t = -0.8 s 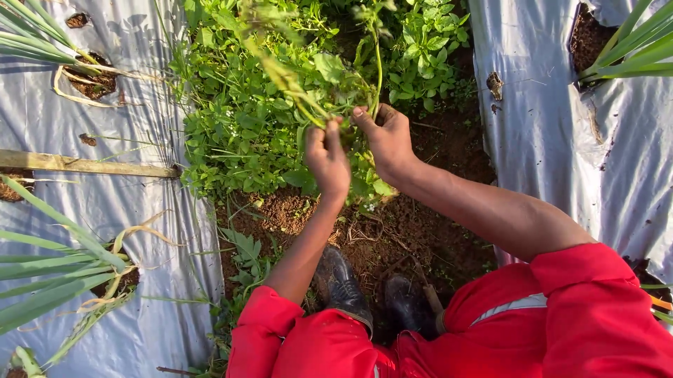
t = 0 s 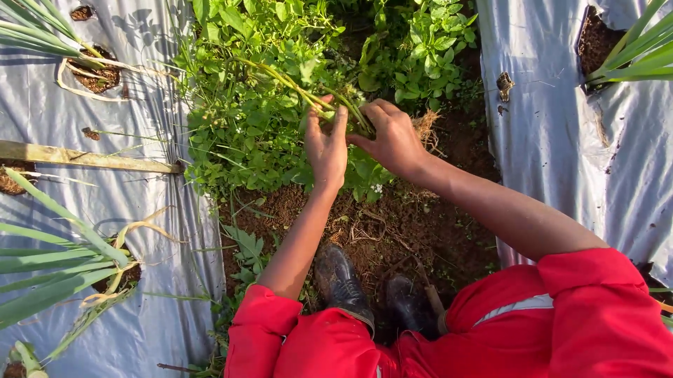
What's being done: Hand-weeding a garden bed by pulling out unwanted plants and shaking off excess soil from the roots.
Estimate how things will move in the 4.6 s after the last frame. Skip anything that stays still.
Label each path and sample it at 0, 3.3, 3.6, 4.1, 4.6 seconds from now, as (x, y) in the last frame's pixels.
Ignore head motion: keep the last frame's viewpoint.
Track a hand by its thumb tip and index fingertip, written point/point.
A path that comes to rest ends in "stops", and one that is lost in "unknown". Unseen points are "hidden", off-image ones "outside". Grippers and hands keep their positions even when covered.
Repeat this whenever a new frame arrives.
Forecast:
long-stemmed weed with roots: (328, 105) (71, 189) (252, 131) (263, 115) (190, 99)
left hand: (339, 105)/(330, 97) (37, 162)/(63, 172) (245, 143)/(251, 148) (259, 125)/(263, 122) (160, 76)/(179, 75)
right hand: (347, 140)/(360, 114) (234, 282)/(255, 272) (273, 122)/(255, 115) (280, 106)/(276, 105) (248, 40)/(246, 39)

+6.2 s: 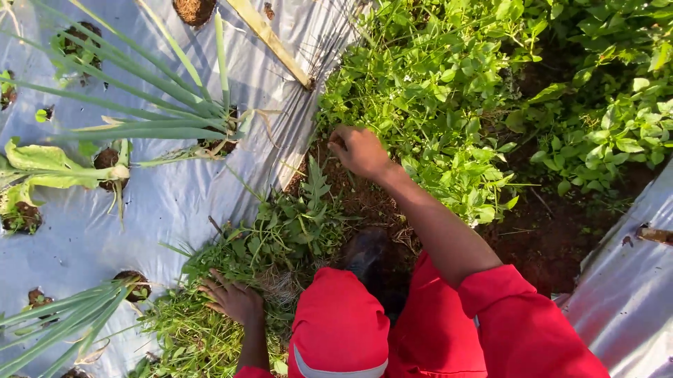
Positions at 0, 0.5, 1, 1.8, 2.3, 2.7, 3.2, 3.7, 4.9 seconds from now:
broad-leaved yellow-green weed: (534, 108) (534, 108) (534, 108) (547, 103) (524, 59) (538, 73) (604, 63) (577, 78) hidden
left hand: (232, 281)/(210, 270) (244, 231)/(234, 216) (448, 234)/(428, 227) (442, 186)/(447, 167) (430, 196)/(438, 174) (434, 194)/(439, 173) (435, 200)/(442, 180) (449, 136)/(415, 55) unknown
right hand: (332, 145)/(331, 145) (347, 160)/(346, 157) (469, 211)/(457, 210) (537, 107)/(548, 108) (503, 107)/(519, 73) (535, 99)/(540, 83) (628, 42)/(672, 31) (586, 77)/(592, 91) (385, 177)/(388, 162)

